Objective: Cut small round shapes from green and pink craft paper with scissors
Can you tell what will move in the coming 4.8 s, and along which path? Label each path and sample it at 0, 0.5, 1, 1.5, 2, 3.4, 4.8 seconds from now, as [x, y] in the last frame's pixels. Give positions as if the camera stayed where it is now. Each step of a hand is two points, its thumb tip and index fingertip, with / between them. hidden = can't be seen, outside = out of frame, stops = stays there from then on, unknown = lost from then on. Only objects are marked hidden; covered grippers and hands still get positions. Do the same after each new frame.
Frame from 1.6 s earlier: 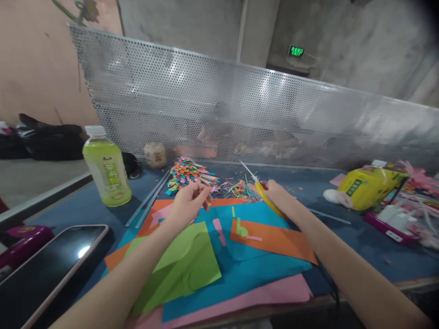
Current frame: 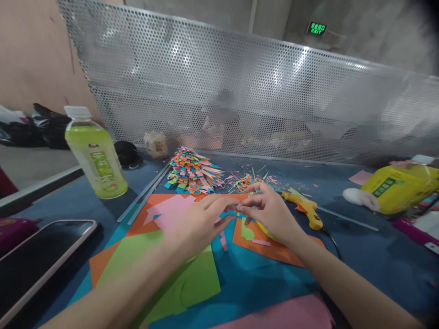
yellow-handled scissors: [263, 228] [263, 228] [263, 228] [263, 228] [263, 228] [263, 228] [259, 220]
small pink paper piece: [237, 208] [239, 211] [240, 212] [240, 215] [239, 217] [239, 213] [214, 184]
left hand: [231, 218]/[234, 208] [234, 215]/[239, 208] [237, 210]/[235, 202] [242, 213]/[239, 200] [237, 211]/[239, 200] [245, 212]/[237, 206] [215, 182]/[214, 196]
right hand: [234, 207]/[247, 194] [238, 211]/[248, 194] [240, 214]/[248, 193] [241, 217]/[249, 195] [239, 218]/[246, 197] [251, 206]/[253, 195] [244, 223]/[248, 225]

